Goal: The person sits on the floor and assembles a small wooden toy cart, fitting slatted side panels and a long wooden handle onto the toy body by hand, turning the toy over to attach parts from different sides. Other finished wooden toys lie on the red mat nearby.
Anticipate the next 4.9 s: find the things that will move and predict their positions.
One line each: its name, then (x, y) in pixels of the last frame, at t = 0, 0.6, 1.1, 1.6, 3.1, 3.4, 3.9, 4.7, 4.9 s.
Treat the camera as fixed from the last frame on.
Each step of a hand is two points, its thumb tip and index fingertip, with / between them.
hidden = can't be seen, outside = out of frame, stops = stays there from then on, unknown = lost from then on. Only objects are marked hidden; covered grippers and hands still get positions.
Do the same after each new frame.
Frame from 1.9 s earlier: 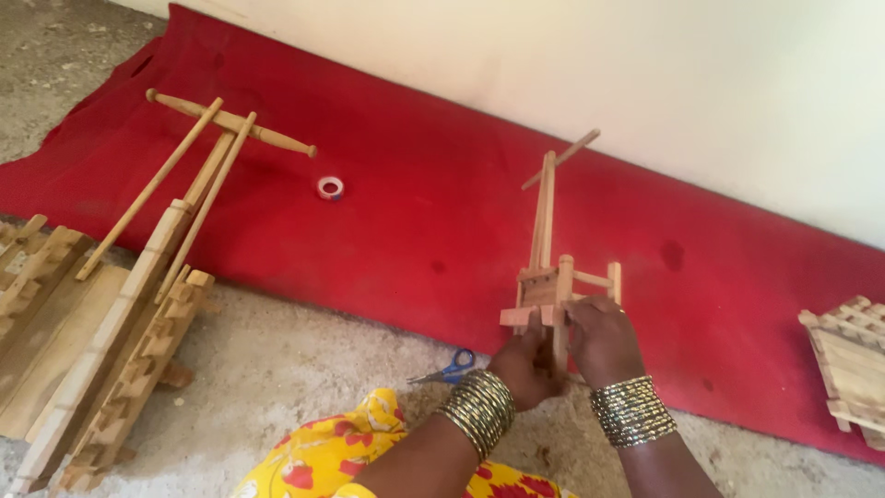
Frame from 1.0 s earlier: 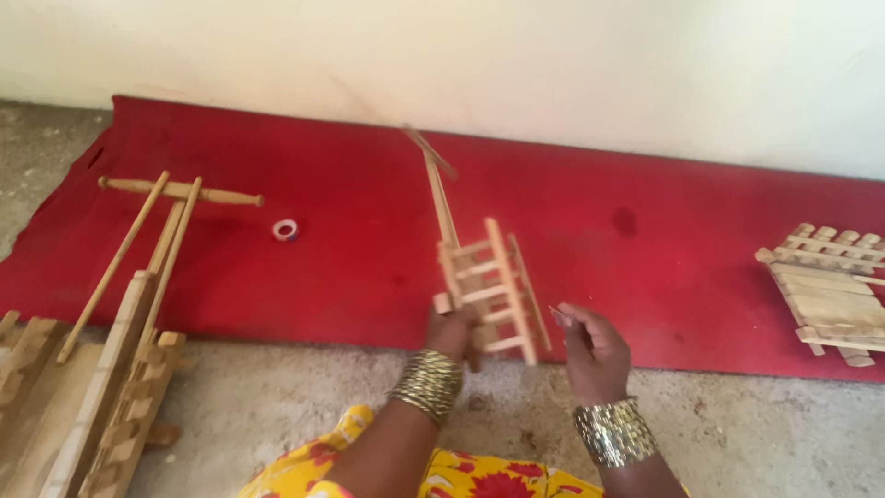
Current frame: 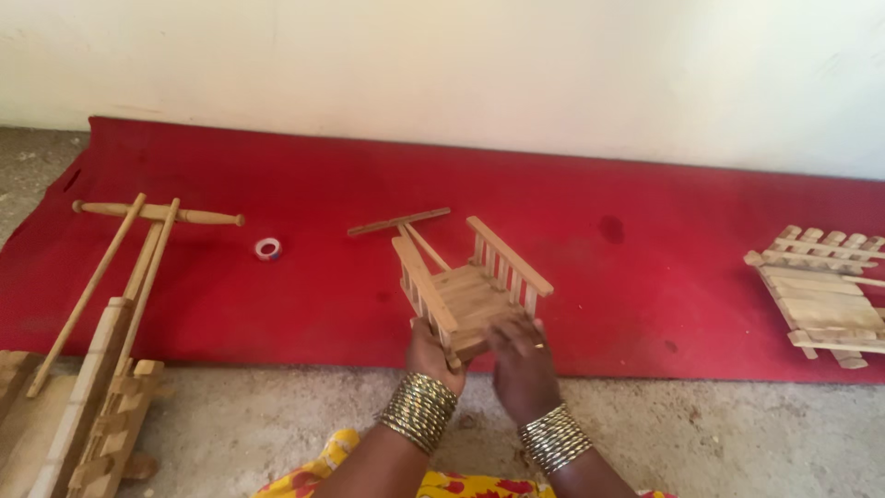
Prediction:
small wooden toy cart: (463, 293) (458, 290) (460, 290) (471, 296) (482, 301) (467, 305) (460, 305) (458, 313) (462, 314)
left hand: (422, 317)/(447, 310) (418, 310)/(448, 296) (419, 311)/(454, 302) (435, 313)/(466, 303) (462, 321)/(461, 328) (439, 332)/(435, 323) (439, 332)/(441, 322) (429, 333)/(425, 328) (429, 332)/(421, 330)
right hand: (503, 353)/(488, 327) (497, 362)/(510, 320) (506, 351)/(516, 314) (518, 342)/(512, 316) (522, 332)/(525, 330) (538, 327)/(511, 301) (514, 344)/(508, 313) (507, 330)/(502, 318) (507, 331)/(503, 322)

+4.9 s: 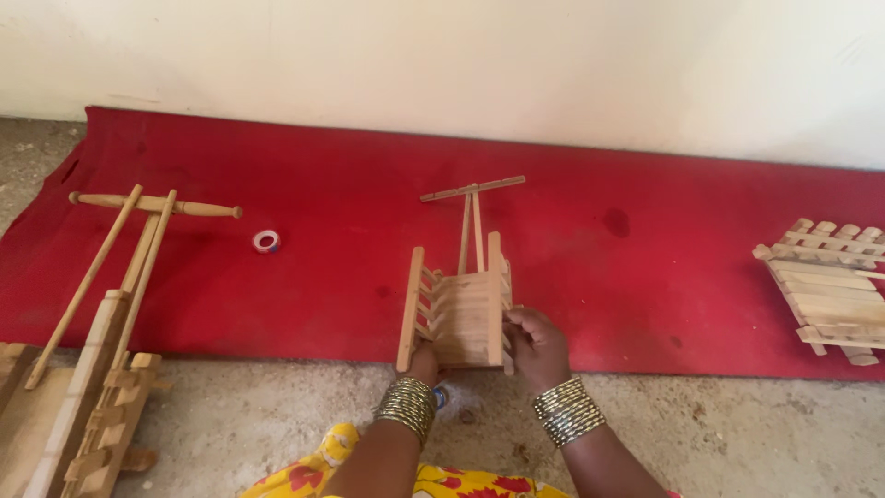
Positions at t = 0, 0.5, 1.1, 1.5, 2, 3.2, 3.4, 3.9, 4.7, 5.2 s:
small wooden toy cart: (463, 307) (475, 303) (474, 300) (495, 300) (499, 307) (494, 307) (494, 305) (507, 315) (502, 312) (513, 319)
left hand: (431, 325)/(423, 323) (450, 335)/(416, 327) (464, 328)/(471, 326) (477, 324)/(489, 320) (495, 336)/(501, 326) (486, 345)/(492, 327) (496, 344)/(495, 321) (514, 358)/(502, 337) (505, 356)/(493, 329) (514, 366)/(504, 347)
right hand: (509, 325)/(505, 315) (526, 325)/(514, 311) (486, 346)/(484, 325) (528, 309)/(526, 305) (524, 322)/(523, 314) (533, 320)/(532, 314) (540, 310)/(536, 303) (544, 321)/(546, 313) (539, 319)/(538, 308) (564, 295)/(565, 289)

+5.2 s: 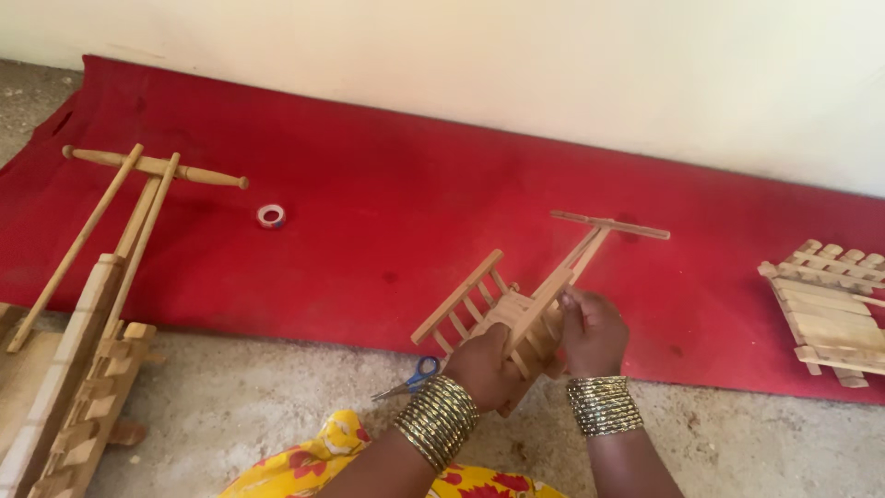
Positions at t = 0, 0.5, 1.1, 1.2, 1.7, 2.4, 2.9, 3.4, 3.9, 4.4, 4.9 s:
small wooden toy cart: (516, 315) (510, 315) (514, 314) (514, 315) (495, 296) (495, 296) (493, 291) (481, 292) (472, 293) (462, 287) (453, 297)
left hand: (513, 362)/(504, 343) (502, 357)/(497, 339) (506, 358)/(500, 341) (506, 356)/(499, 340) (480, 328)/(481, 311) (482, 328)/(481, 314) (485, 324)/(476, 306) (454, 315)/(455, 298) (433, 322)/(436, 307) (416, 316)/(421, 310) (409, 320)/(413, 320)
right hand: (569, 296)/(570, 290) (571, 313)/(565, 303) (572, 311)/(570, 304) (572, 311)/(570, 306) (560, 308)/(551, 300) (534, 319)/(532, 311) (513, 340)/(514, 332) (549, 313)/(544, 311) (513, 313)/(512, 309) (492, 322)/(490, 313) (496, 313)/(495, 307)

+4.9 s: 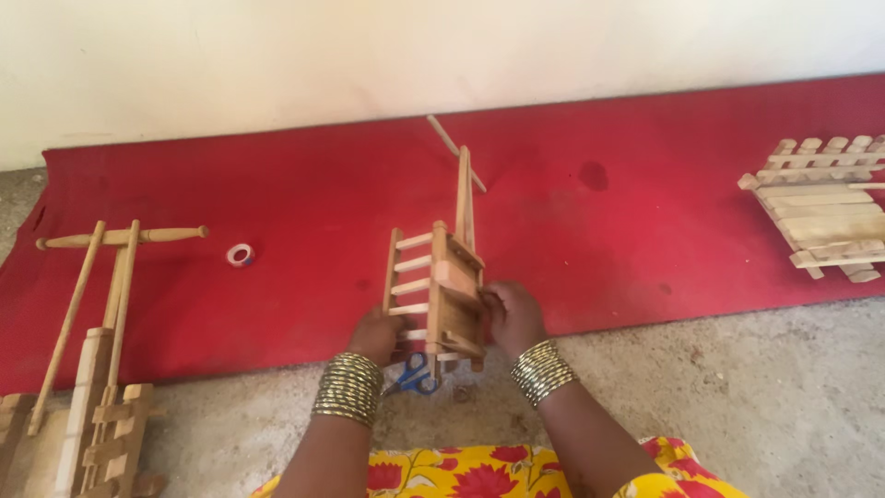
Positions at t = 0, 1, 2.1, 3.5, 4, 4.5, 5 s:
small wooden toy cart: (442, 288) (460, 290) (453, 287) (457, 285) (460, 282) stops
left hand: (406, 319)/(412, 318) (419, 308)/(426, 288) (414, 305)/(419, 301) (420, 308)/(420, 297) (424, 304)/(425, 296) (426, 303)/(426, 290) (422, 296)/(423, 290)
right hand: (487, 293)/(485, 287) (499, 289)/(491, 284) (483, 299)/(468, 262) (498, 283)/(493, 272) (492, 308)/(482, 294) (508, 314)/(501, 308) (505, 330)/(501, 326)

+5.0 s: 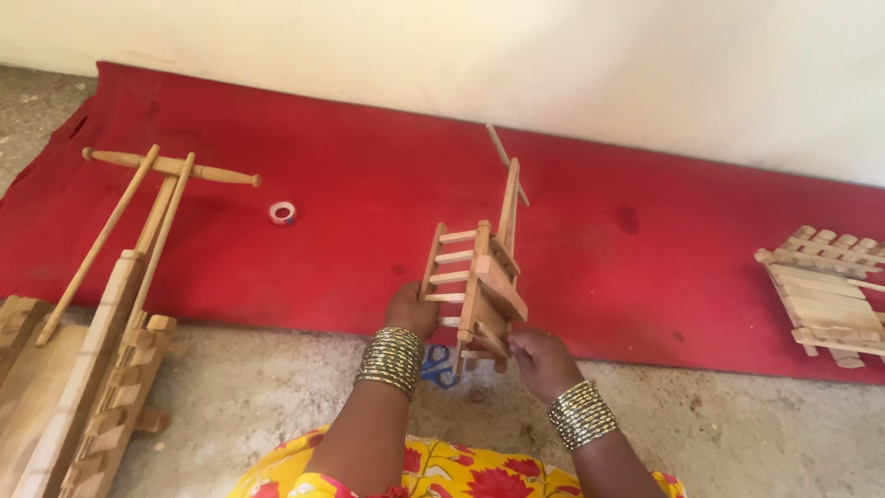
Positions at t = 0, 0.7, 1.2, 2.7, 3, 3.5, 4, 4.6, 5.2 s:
small wooden toy cart: (477, 286) (484, 285) (478, 285) (472, 288) (475, 285) (465, 291) (463, 290) (480, 307) (477, 303)
left hand: (436, 295)/(436, 288) (445, 298)/(443, 288) (436, 295)/(436, 289) (427, 296)/(432, 289) (444, 289)/(438, 297) (419, 295)/(419, 285) (419, 292)/(425, 290) (429, 299)/(435, 291) (427, 299)/(433, 291)
right hand: (511, 344)/(507, 339) (511, 360)/(501, 348) (496, 347)/(498, 333) (527, 334)/(528, 321) (510, 307)/(502, 294) (509, 320)/(505, 297) (516, 312)/(510, 300) (539, 306)/(535, 297) (528, 305)/(530, 297)

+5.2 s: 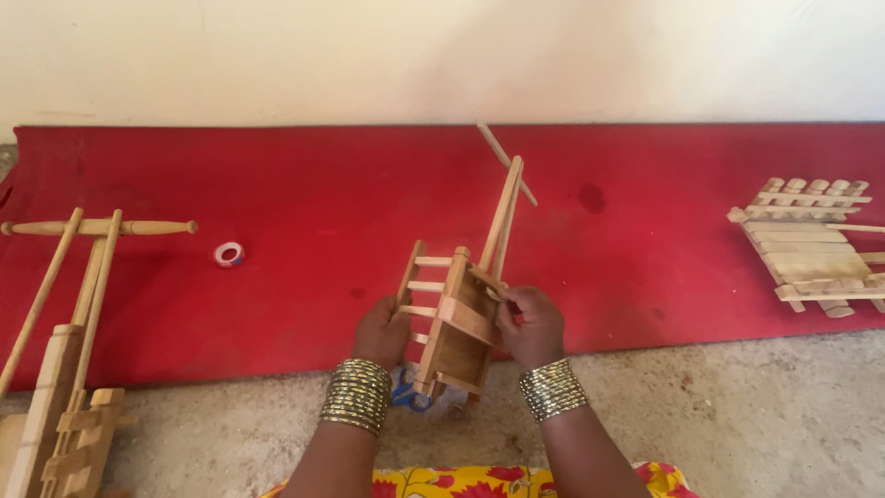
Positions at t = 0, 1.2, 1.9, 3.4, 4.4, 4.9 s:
small wooden toy cart: (455, 310) (464, 315) (428, 288) (429, 307) stops
left hand: (404, 313)/(410, 304) (416, 317)/(420, 302) (429, 323)/(434, 302) (415, 356)/(425, 336) (417, 355)/(430, 336) (421, 358)/(432, 341)
right hand: (506, 304)/(508, 295) (496, 300)/(490, 281) (524, 298)/(518, 288) (486, 340)/(483, 322) (544, 306)/(538, 302) (506, 312)/(501, 308)

